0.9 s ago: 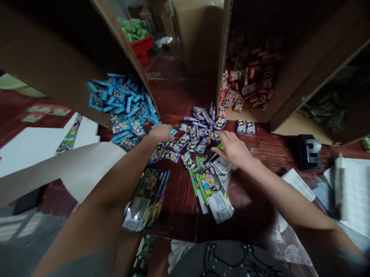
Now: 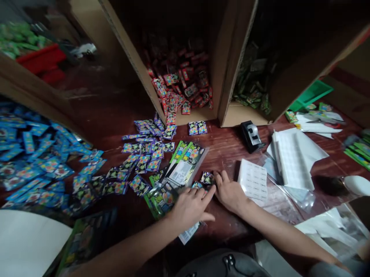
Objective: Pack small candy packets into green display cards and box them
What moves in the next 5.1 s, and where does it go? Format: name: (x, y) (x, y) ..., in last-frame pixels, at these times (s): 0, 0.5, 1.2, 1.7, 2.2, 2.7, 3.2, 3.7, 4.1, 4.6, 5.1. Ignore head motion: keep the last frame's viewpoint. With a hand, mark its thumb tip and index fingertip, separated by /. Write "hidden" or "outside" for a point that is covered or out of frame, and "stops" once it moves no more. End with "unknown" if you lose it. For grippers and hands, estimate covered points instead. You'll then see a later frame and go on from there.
green display card pouch: (175, 213) (175, 213) (175, 213) (175, 213) (175, 213) (175, 213) (177, 221) (170, 244) (168, 242) (176, 242) (177, 232)
blue candy packet: (197, 186) (202, 198) (202, 198) (202, 198) (202, 198) (202, 198) (202, 198) (197, 199) (197, 208) (206, 223) (204, 204)
purple candy packet: (207, 178) (209, 189) (209, 189) (209, 189) (209, 189) (209, 189) (209, 189) (210, 195) (213, 203) (223, 216) (221, 199)
red candy packet: hidden hidden hidden (222, 160) (227, 167) (227, 170) (216, 178) stops
green candy packet: hidden hidden (241, 106) (228, 143) (221, 145) (235, 156) (231, 178) stops
left hand: (211, 211)/(213, 186) (194, 124)/(193, 113) (195, 108)/(200, 102) (216, 168)/(221, 153) (213, 199)/(217, 184) (228, 180)/(222, 154) (181, 235)/(191, 197) (171, 260)/(172, 224) (172, 256)/(162, 226) (178, 254)/(173, 222) (179, 242)/(175, 213)
right hand: (212, 184)/(215, 172) (246, 107)/(251, 90) (241, 111)/(242, 108) (244, 188)/(242, 160) (230, 149)/(216, 137) (231, 157)/(238, 146) (222, 187)/(218, 159) (207, 215)/(195, 188) (202, 229)/(191, 199) (212, 237)/(194, 213) (209, 221)/(196, 195)

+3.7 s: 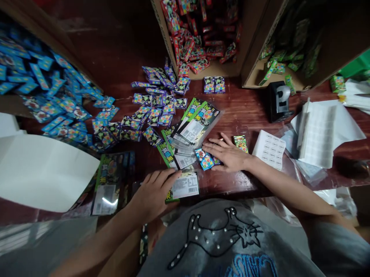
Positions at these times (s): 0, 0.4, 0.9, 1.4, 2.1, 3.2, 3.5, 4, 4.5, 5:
green display card pouch: (178, 186) (178, 185) (185, 186) (186, 179) (188, 176) (191, 178) (190, 179) (192, 174) (194, 176) (195, 177)
blue candy packet: (203, 158) (204, 166) (211, 178) (211, 163) (210, 167) (206, 173) (207, 174) hidden hidden hidden
purple candy packet: (216, 158) (217, 166) (225, 177) (226, 164) (222, 169) (218, 167) (223, 173) (209, 163) hidden hidden
red candy packet: (225, 142) (225, 142) (225, 142) (225, 142) (225, 142) (225, 142) (225, 142) (225, 142) (216, 166) (221, 170)
left hand: (178, 197)/(181, 173) (180, 195)/(171, 173) (185, 195)/(182, 171) (186, 187)/(184, 164) (188, 185)/(184, 164) (196, 188)/(195, 168) (195, 190)/(194, 167) (197, 183)/(195, 162) (199, 185)/(198, 164) (198, 186)/(198, 164)
right hand: (213, 172)/(204, 148) (207, 181)/(200, 155) (215, 188)/(202, 167) (215, 176)/(205, 153) (213, 180)/(206, 158) (219, 182)/(216, 158) (230, 190)/(218, 164) (224, 183)/(216, 148) (221, 178)/(210, 159) (227, 183)/(213, 166)

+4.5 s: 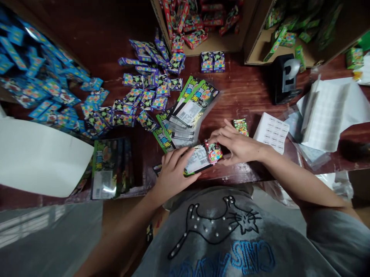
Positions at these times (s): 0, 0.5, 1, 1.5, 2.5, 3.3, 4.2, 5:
green display card pouch: (192, 162) (192, 163) (192, 158) (194, 159) (202, 153) (212, 153) (219, 159) (210, 158)
red candy packet: (213, 151) (219, 155) (218, 141) (218, 151) (220, 144) hidden hidden hidden
green candy packet: (240, 127) (240, 127) (240, 127) (240, 127) (240, 127) (236, 113) (217, 129) hidden
left hand: (197, 170)/(195, 149) (196, 171)/(194, 148) (197, 167)/(193, 144) (199, 168)/(199, 144) (205, 161)/(205, 140) (215, 142)/(213, 121) (215, 143)/(205, 131) (200, 139)/(201, 137)
right hand: (218, 163)/(207, 144) (224, 167)/(210, 150) (221, 154)/(212, 135) (225, 163)/(211, 146) (219, 166)/(215, 131) (238, 113)/(226, 107) (219, 135)/(210, 135) (224, 142)/(225, 136)

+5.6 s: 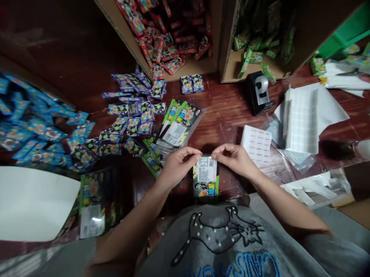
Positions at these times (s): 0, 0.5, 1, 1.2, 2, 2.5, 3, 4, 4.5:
white sticker label sheet: (256, 145) (256, 145) (243, 145) (244, 135) (242, 134) (233, 131) (225, 128) stops
left hand: (200, 155)/(200, 153) (201, 160)/(200, 159) (227, 148)/(223, 128) (235, 138)/(234, 126) (224, 122)/(220, 131) (220, 125)/(216, 122) (196, 151)/(195, 145) (191, 159)/(192, 158) (193, 157)/(194, 155)
right hand: (211, 155)/(212, 156) (219, 165)/(213, 159) (246, 135)/(243, 134) (253, 133)/(250, 126) (266, 121)/(255, 131) (276, 121)/(274, 123) (211, 150)/(211, 117) (207, 154)/(213, 118) (201, 153)/(191, 126)

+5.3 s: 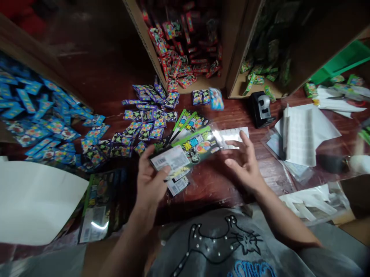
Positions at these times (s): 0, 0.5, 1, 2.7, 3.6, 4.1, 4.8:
green display card pouch: (186, 152) (198, 178) (198, 179) (212, 185) (212, 188) (213, 188) (215, 186)
blue candy packet: (216, 99) (216, 99) (199, 80) (207, 157) (208, 161) (214, 161) (215, 159)
left hand: (171, 167)/(154, 151) (195, 172)/(185, 157) (188, 170)/(181, 155) (205, 186)/(194, 151) (206, 188)/(203, 159) (208, 187)/(194, 151) (209, 186)/(195, 151)
right hand: (229, 159)/(246, 129) (205, 113)/(214, 85) (203, 88)/(213, 62) (221, 156)/(214, 126) (219, 164)/(217, 138) (220, 161)/(211, 146) (228, 160)/(232, 142)

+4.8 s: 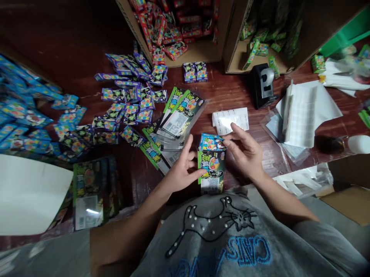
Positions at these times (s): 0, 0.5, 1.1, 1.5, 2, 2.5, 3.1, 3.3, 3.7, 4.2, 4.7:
green display card pouch: (211, 171) (211, 169) (210, 170) (210, 171) (208, 173) (210, 176) (204, 181) (193, 183) (76, 192) (66, 204) (66, 204)
green display card pouch: hidden hidden hidden hidden hidden hidden hidden hidden (148, 171) (160, 162) (176, 156)
left hand: (205, 171)/(189, 136) (205, 166)/(198, 145) (201, 154)/(204, 149) (203, 153)/(202, 150) (203, 156)/(203, 153) (205, 162)/(206, 158) (201, 160)/(203, 160) (189, 166)/(190, 158) (111, 194)/(53, 182) (176, 131)/(164, 118) (174, 134)/(170, 127)
right hand: (225, 144)/(230, 124) (224, 156)/(238, 131) (221, 156)/(228, 131) (221, 154)/(229, 127) (218, 153)/(222, 121) (225, 154)/(225, 131) (210, 160)/(209, 158) (198, 159)/(195, 157) (107, 168)/(99, 146) (181, 153)/(175, 150) (185, 139)/(177, 126)

